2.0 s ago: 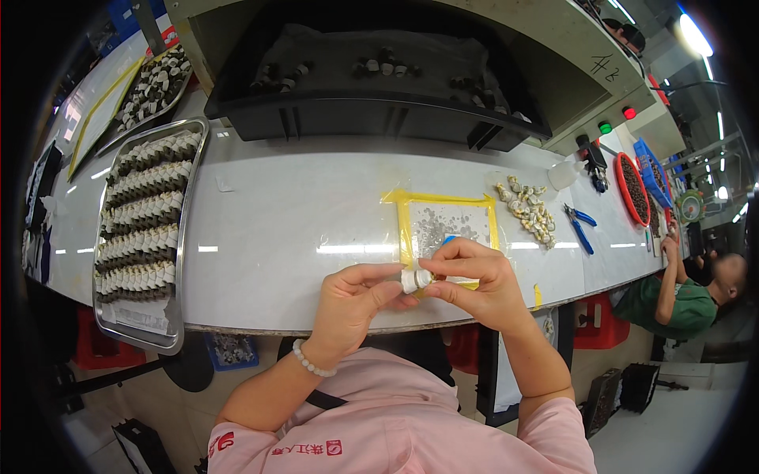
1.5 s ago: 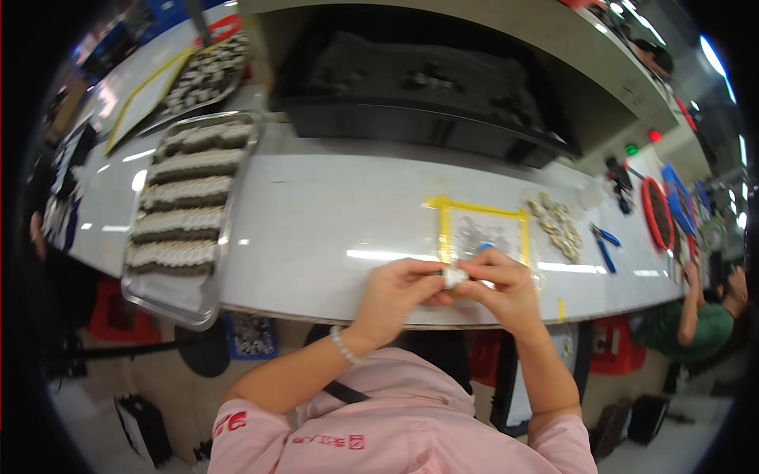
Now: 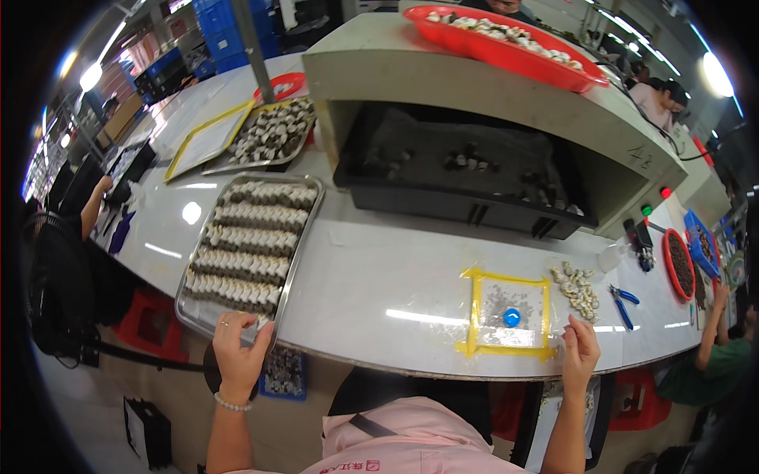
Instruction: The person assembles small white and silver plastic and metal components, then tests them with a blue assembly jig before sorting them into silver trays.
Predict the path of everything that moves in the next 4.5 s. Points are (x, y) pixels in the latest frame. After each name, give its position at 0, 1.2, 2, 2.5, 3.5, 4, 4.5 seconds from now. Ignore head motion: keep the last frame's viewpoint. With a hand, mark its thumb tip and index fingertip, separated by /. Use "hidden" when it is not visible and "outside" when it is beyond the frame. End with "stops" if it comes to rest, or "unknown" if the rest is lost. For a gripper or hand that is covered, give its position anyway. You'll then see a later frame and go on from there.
black plastic bin with white lining: (465, 172) (493, 199) (465, 193) (465, 193) (463, 193) (471, 214) (509, 261)
batch of loose white and dark components: (468, 164) (516, 209) (455, 179) (455, 179) (486, 208) (491, 221) (517, 320)
left hand: (269, 327)/(254, 319) (377, 245)/(364, 221) (377, 329)/(365, 305) (368, 336)/(361, 319) (245, 264)/(247, 236) (371, 218)/(369, 188) (300, 331)/(317, 279)
right hand: (570, 329)/(572, 314) (617, 247)/(615, 220) (580, 231)/(597, 210) (586, 247)/(594, 217) (580, 259)/(577, 228) (592, 232)/(589, 225) (685, 317)/(652, 307)

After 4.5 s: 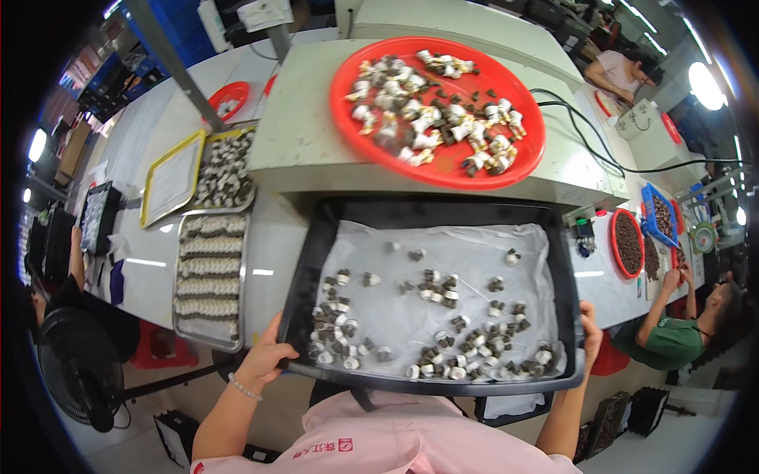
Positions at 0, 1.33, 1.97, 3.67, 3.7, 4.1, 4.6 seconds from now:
black plastic bin with white lining: (433, 299) (151, 375) (123, 367) (143, 473) outside hidden (76, 372)
batch of loose white and dark components: (445, 332) (312, 269) (315, 275) stops
left hand: (296, 354)/(297, 310) (196, 298)/(256, 317) (193, 302)/(255, 316) (163, 432)/(191, 411) (166, 440)/(193, 418) (155, 434)/(171, 414) (119, 343)/(124, 338)
right hand: (589, 341)/(568, 319) (643, 189)/(643, 274) (686, 195)/(637, 281) (318, 406)/(351, 381) (281, 381)/(328, 372) (111, 458)/(127, 423) (127, 258)/(168, 241)

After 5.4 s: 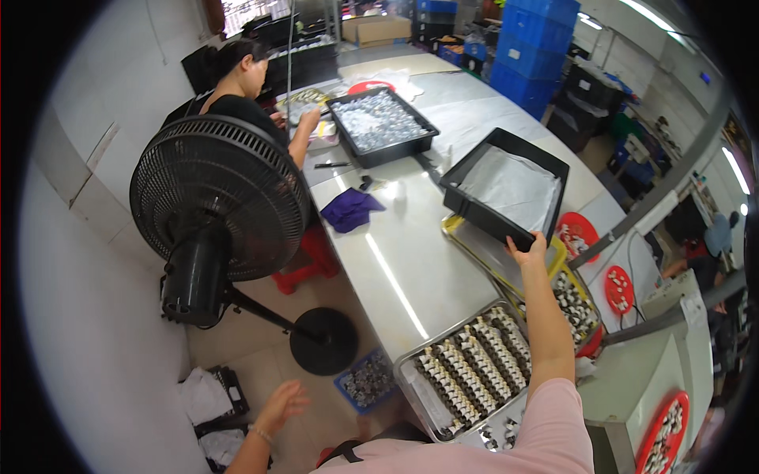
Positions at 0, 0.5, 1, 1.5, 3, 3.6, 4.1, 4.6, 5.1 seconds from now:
black plastic bin with white lining: (506, 187) (511, 187) (480, 181) stops
white cover sheet: hidden (229, 454) (229, 454) (229, 454) (230, 454) (215, 445) (201, 399) (196, 409) (203, 413)
left hand: (297, 388)/(301, 384) (295, 456)/(296, 458) outside outside (261, 463)/(264, 467) (238, 452)/(238, 457) (259, 451)/(267, 450) stops
right hand: (532, 230)/(521, 232) (530, 224)/(531, 223) (370, 364)/(369, 364) (225, 398)/(230, 396) (234, 441)/(234, 436) (214, 444)/(214, 440) (199, 396)/(187, 392) (201, 418)/(195, 413) (205, 444)/(203, 443)

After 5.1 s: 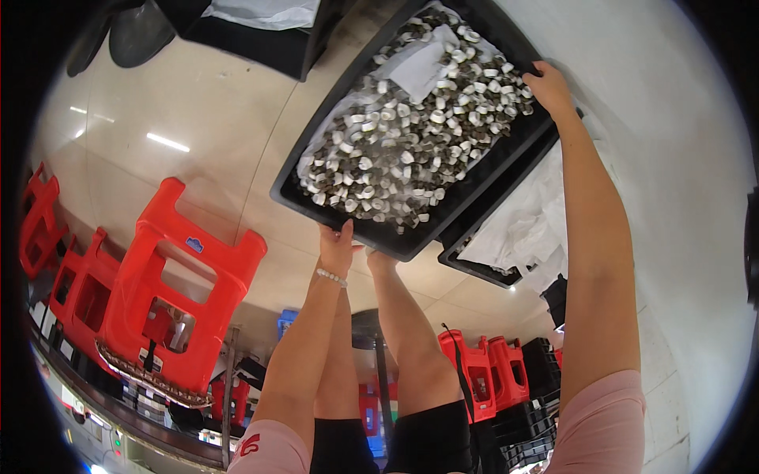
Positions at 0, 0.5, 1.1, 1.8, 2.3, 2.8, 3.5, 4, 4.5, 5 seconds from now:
black plastic bin full of components: (412, 124) (431, 173) (423, 229) (384, 276) (394, 350) (400, 358) stops
white liner sheet: (332, 128) hidden hidden hidden hidden (296, 402) (316, 412) (324, 396) (359, 457) outside
small white paper slip: (419, 68) (419, 68) (419, 68) (419, 68) (419, 68) (419, 68) hidden hidden hidden (478, 38)
left hand: (347, 220)/(340, 216) (298, 252)/(284, 248) (339, 403)/(325, 391) (366, 421)/(360, 417) (381, 413)/(363, 412) (309, 430)/(280, 424) (350, 452)/(341, 456) (348, 433)/(311, 431) (353, 472)/outside outside
right hand: (520, 75)/(529, 61) (587, 186)/(590, 180) (668, 190)/(665, 173) (668, 90)/(639, 49) unknown

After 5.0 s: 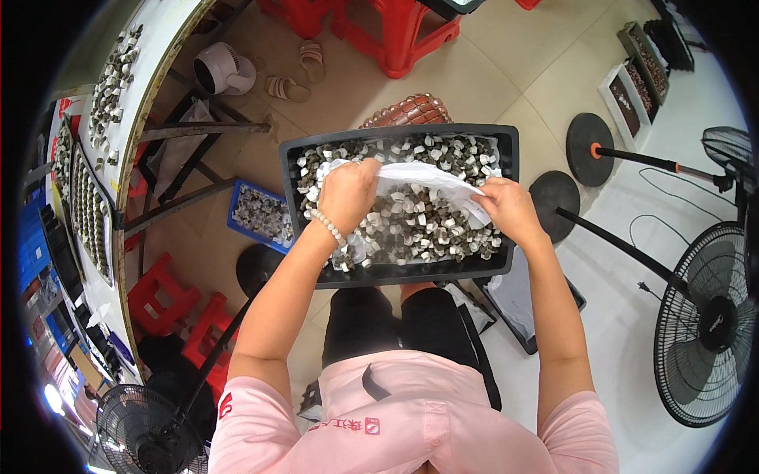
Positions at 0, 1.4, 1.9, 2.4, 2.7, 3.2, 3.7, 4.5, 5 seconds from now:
white liner sheet: (425, 179) (429, 197) (460, 232) (512, 306) (508, 297) (516, 288) (518, 291) (515, 284) (515, 284)
small white paper slip: (474, 211) (573, 326) (552, 343) hidden hidden hidden hidden (563, 339) outside
left hand: (369, 176)/(374, 167) (342, 231)/(357, 201) (382, 243)/(400, 210) (407, 354)/(412, 343) (387, 349)/(384, 339) (369, 348)/(365, 341) (369, 349)/(365, 344) (490, 348)/(487, 333) (396, 370)/(410, 366)
right hand: (477, 199)/(481, 197) (551, 253)/(545, 233) (540, 326)/(544, 317) (533, 348)/(537, 350) (555, 316)/(558, 315) (557, 299)/(557, 298) (558, 292)/(558, 292) (527, 320)/(530, 309) (463, 367)/(470, 341)

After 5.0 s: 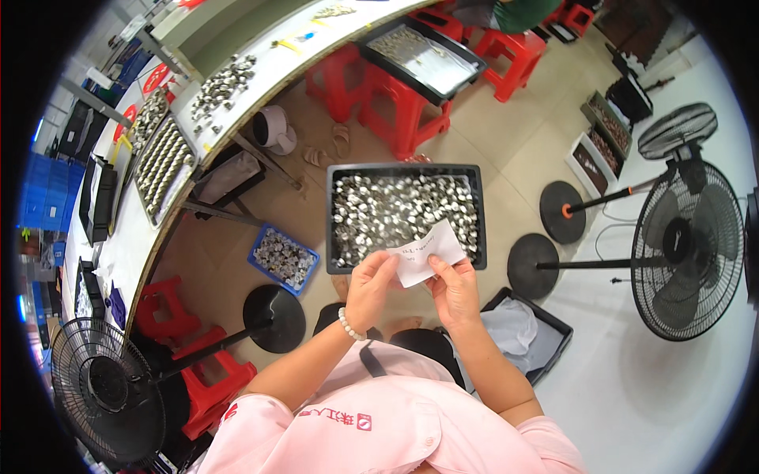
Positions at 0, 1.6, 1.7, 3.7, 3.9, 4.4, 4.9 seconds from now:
black plastic bin full of components: (406, 218) (365, 233) (355, 227) (256, 28) (252, 30) (251, 35) (237, 35)
small white paper slip: (427, 252) (305, 251) (298, 248) (219, 67) (218, 65) (253, 31) (253, 23)
left hand: (390, 259)/(399, 261) (293, 252)/(297, 257) (287, 249)/(291, 254) (205, 71)/(204, 77) (205, 71)/(207, 76) (241, 37)/(244, 37) (243, 30)/(246, 30)
right hand: (433, 257)/(437, 242) (480, 257)/(484, 246) (478, 252)/(481, 241) outside outside (308, 1)/outside (313, 3)/(316, 1)

